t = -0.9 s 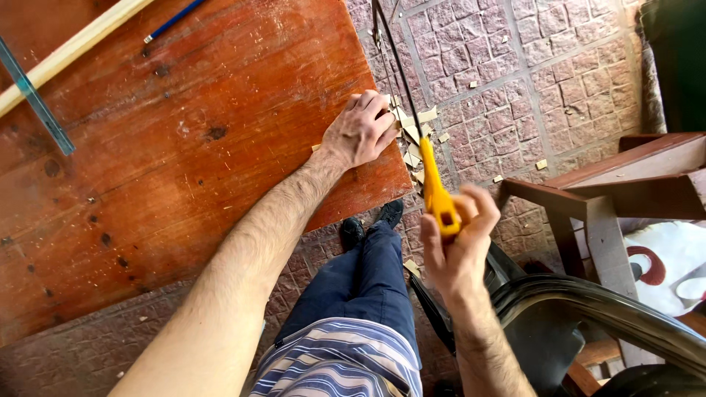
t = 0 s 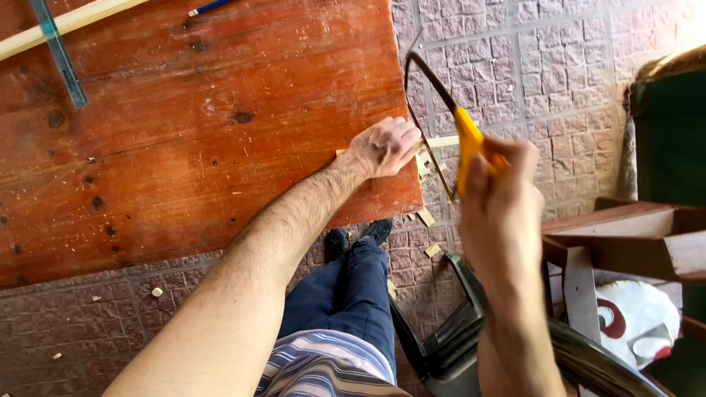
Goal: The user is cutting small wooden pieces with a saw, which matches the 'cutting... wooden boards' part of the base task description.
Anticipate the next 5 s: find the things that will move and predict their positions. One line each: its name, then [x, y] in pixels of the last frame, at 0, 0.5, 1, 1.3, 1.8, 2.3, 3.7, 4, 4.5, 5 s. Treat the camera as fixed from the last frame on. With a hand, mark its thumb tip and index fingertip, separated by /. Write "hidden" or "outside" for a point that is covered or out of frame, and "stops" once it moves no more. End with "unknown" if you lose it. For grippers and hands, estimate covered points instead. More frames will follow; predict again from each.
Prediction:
hacksaw with yellow handle: [466, 126] [453, 107] [473, 139] [459, 126] [474, 126] [477, 151] [695, 190] [584, 181] [508, 165] [483, 161]
short pale wooden strip: [424, 144] [425, 143] [426, 148] [426, 143] [436, 159] [435, 153] [428, 148] [429, 141] [427, 132] [428, 130]
left hand: [416, 151]/[410, 146] [418, 150]/[411, 146] [420, 152]/[415, 148] [418, 153]/[414, 147] [433, 164]/[425, 159] [428, 155]/[418, 160] [425, 150]/[413, 149] [425, 146]/[409, 144] [419, 138]/[405, 137] [422, 140]/[410, 133]
right hand: [480, 157]/[489, 147] [464, 137]/[469, 130] [492, 176]/[499, 164] [459, 157]/[476, 143] [479, 157]/[488, 146] [491, 202]/[498, 187] outside/[699, 261] [604, 251]/[608, 233] [520, 225]/[530, 201] [491, 219]/[501, 195]

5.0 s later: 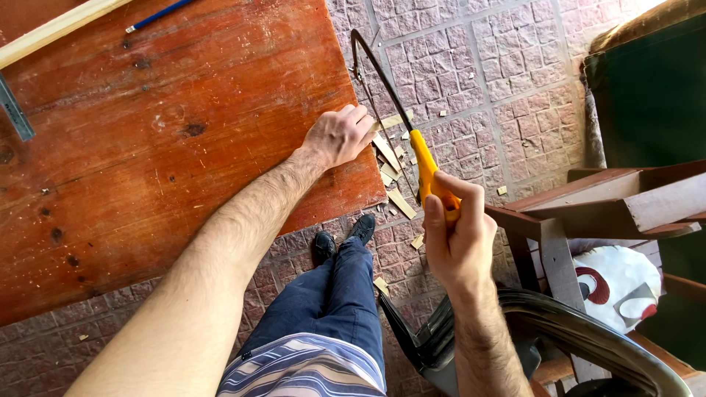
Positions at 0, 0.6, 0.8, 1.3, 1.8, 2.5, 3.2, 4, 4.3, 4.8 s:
hacksaw with yellow handle: [419, 146] [404, 133] [387, 100] [379, 86] [393, 105] [388, 96] [402, 119] [468, 150] [468, 145] [394, 97]
left hand: [376, 135]/[364, 130] [379, 135]/[367, 131] [378, 134]/[366, 130] [377, 142]/[367, 138] [378, 138]/[367, 137] [376, 139]/[368, 135] [377, 138]/[368, 134] [377, 130]/[377, 125] [374, 126]/[382, 124] [288, 123]/[297, 112]
right hand: [434, 201]/[441, 176] [421, 186]/[424, 171] [397, 138]/[399, 132] [378, 114]/[387, 106] [403, 148]/[410, 138] [387, 137]/[398, 126] [416, 155]/[425, 146] [469, 178]/[481, 168] [483, 175]/[500, 160] [397, 154]/[418, 156]

